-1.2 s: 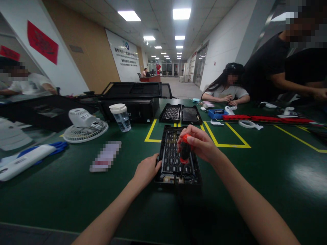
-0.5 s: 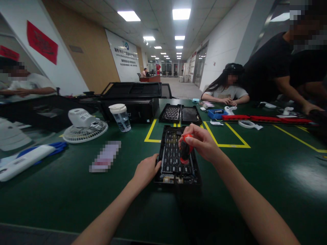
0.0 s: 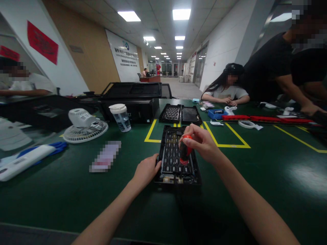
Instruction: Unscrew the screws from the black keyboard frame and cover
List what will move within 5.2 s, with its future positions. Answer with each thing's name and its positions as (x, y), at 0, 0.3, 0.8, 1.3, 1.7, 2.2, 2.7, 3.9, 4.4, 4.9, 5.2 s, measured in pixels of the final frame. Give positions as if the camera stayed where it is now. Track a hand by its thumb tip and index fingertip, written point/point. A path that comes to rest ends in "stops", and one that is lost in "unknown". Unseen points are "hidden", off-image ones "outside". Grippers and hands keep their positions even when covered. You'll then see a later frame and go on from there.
right hand: (184, 141)/(190, 141) (183, 141)/(189, 142) (182, 139)/(190, 142) (180, 139)/(190, 141) (181, 137)/(192, 141) (182, 136)/(194, 142) (181, 138)/(193, 146) (183, 139)/(182, 142) (191, 138)/(187, 151) (190, 141)/(182, 145) (191, 141)/(185, 143)

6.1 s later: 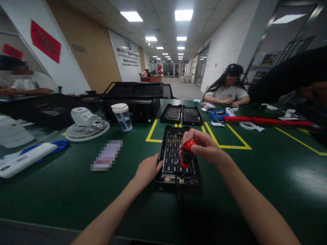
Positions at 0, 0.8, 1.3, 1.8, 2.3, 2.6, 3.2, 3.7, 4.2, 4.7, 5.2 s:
red and black screwdriver: (187, 157) (187, 156) (186, 155) (187, 153) (189, 151) (188, 152) (189, 154) (189, 153) (191, 152) (192, 151) (190, 151)
right hand: (192, 148)/(188, 144) (187, 150)/(190, 145) (183, 148)/(188, 144) (182, 143)/(190, 142) (185, 136)/(194, 140) (185, 137)/(194, 141) (186, 139)/(196, 147) (187, 138)/(197, 146) (187, 135)/(184, 139) (190, 137)/(193, 144) (195, 134)/(189, 141)

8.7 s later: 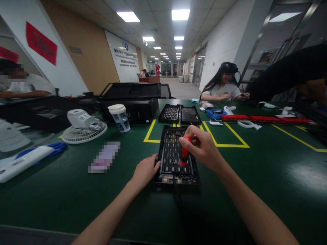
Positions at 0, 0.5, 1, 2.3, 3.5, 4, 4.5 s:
right hand: (180, 140)/(188, 145) (182, 137)/(190, 143) (183, 136)/(193, 144) (179, 140)/(175, 143) (190, 141)/(186, 145) (190, 140)/(187, 143) (189, 140)/(189, 141)

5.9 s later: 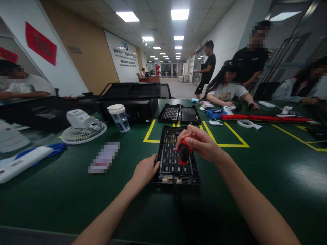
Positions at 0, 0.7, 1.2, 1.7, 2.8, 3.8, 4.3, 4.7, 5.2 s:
right hand: (186, 140)/(190, 141) (184, 142)/(190, 143) (180, 142)/(188, 144) (179, 140)/(188, 144) (179, 138)/(188, 144) (181, 137)/(192, 146) (185, 134)/(195, 143) (185, 135)/(184, 140) (185, 140)/(187, 149)

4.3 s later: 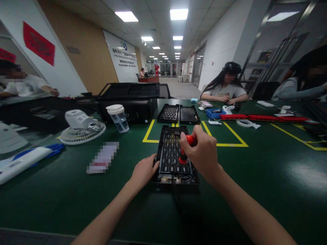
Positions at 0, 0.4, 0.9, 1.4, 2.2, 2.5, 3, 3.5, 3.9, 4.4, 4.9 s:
right hand: (183, 134)/(193, 142) (183, 134)/(183, 140) (184, 140)/(185, 148) (188, 139)/(183, 147) (185, 141)/(179, 145) (184, 141)/(179, 144) (185, 140)/(181, 142) (184, 141)/(183, 140) (184, 141)/(186, 140) stops

